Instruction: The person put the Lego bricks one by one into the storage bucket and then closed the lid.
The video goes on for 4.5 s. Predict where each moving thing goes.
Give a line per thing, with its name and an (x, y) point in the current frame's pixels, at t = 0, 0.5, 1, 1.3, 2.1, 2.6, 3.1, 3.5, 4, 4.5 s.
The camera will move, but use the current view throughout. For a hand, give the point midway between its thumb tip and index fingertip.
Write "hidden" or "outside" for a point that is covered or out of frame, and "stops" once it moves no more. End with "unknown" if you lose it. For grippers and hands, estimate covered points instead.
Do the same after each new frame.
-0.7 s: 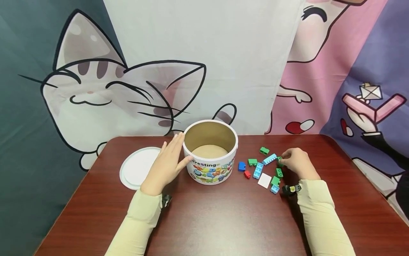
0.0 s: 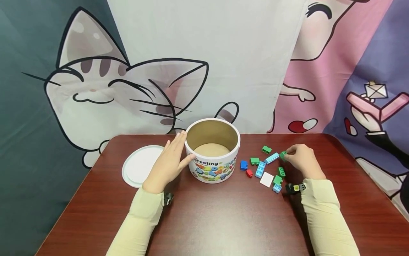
green Lego brick: (283, 156) (277, 146) (265, 138) (256, 133) (218, 129) hidden hidden hidden hidden hidden
right hand: (286, 156) (281, 146) (269, 137) (259, 132) (219, 128) (217, 125) (246, 127) (266, 133) (266, 143) (265, 148)

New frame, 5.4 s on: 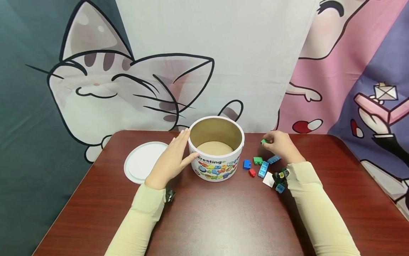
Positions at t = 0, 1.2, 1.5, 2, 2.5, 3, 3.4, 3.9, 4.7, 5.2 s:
green Lego brick: (264, 142) (236, 124) (224, 127) (212, 143) stops
right hand: (264, 142) (236, 123) (223, 128) (217, 127) (236, 124) (266, 137) (276, 148) (276, 160) stops

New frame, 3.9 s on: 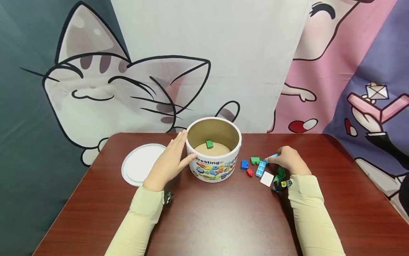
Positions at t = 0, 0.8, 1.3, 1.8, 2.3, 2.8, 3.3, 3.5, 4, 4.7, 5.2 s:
long light blue Lego brick: (272, 158) (268, 158) (267, 155) (264, 147) (259, 139) (254, 131) (232, 126) (221, 125) (217, 131) (210, 154) (210, 154)
right hand: (273, 159) (272, 159) (275, 160) (271, 153) (264, 145) (259, 138) (239, 131) (230, 129) (226, 131) (241, 129) (258, 149)

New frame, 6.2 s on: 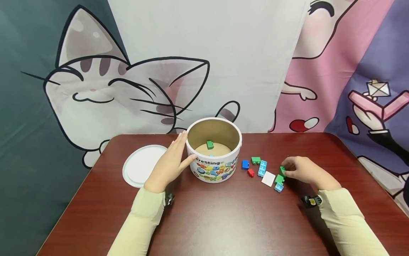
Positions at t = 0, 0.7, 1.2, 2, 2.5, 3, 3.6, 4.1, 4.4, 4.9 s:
green Lego brick: (282, 171) (284, 168) (276, 158) (258, 140) (246, 131) (227, 128) (217, 154) hidden hidden hidden
right hand: (284, 173) (284, 170) (277, 160) (259, 143) (247, 134) (226, 130) (224, 127) (248, 133) (259, 147) (270, 170)

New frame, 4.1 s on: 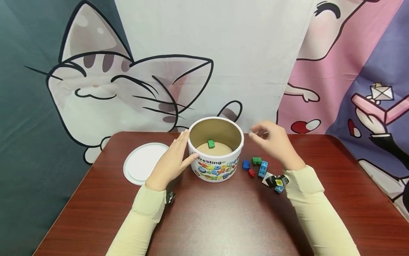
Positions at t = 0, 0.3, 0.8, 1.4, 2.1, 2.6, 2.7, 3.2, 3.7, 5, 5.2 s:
green Lego brick: (280, 180) (280, 180) (280, 180) (280, 182) (280, 180) (278, 177) (277, 175) (270, 161) (264, 146) (225, 131) (223, 131)
right hand: (251, 134) (261, 148) (271, 171) (277, 179) (277, 181) (274, 175) (274, 173) (269, 161) (263, 145) (223, 132) (221, 131)

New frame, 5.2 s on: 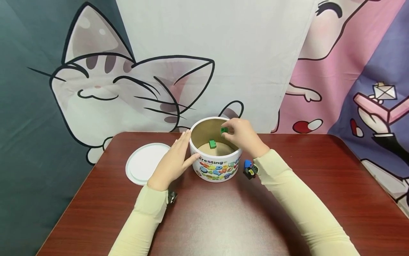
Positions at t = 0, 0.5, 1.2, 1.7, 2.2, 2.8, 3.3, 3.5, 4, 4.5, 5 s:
green Lego brick: (224, 131) (219, 151) stops
small light blue Lego brick: (281, 188) (281, 188) (281, 188) (281, 188) (280, 186) (280, 185) (274, 176) (270, 171) (259, 160) (249, 143) (229, 133)
right hand: (222, 131) (233, 127) (258, 152) (267, 175) (278, 190) (279, 190) (271, 180) (267, 175) (258, 162) (248, 146) (227, 134)

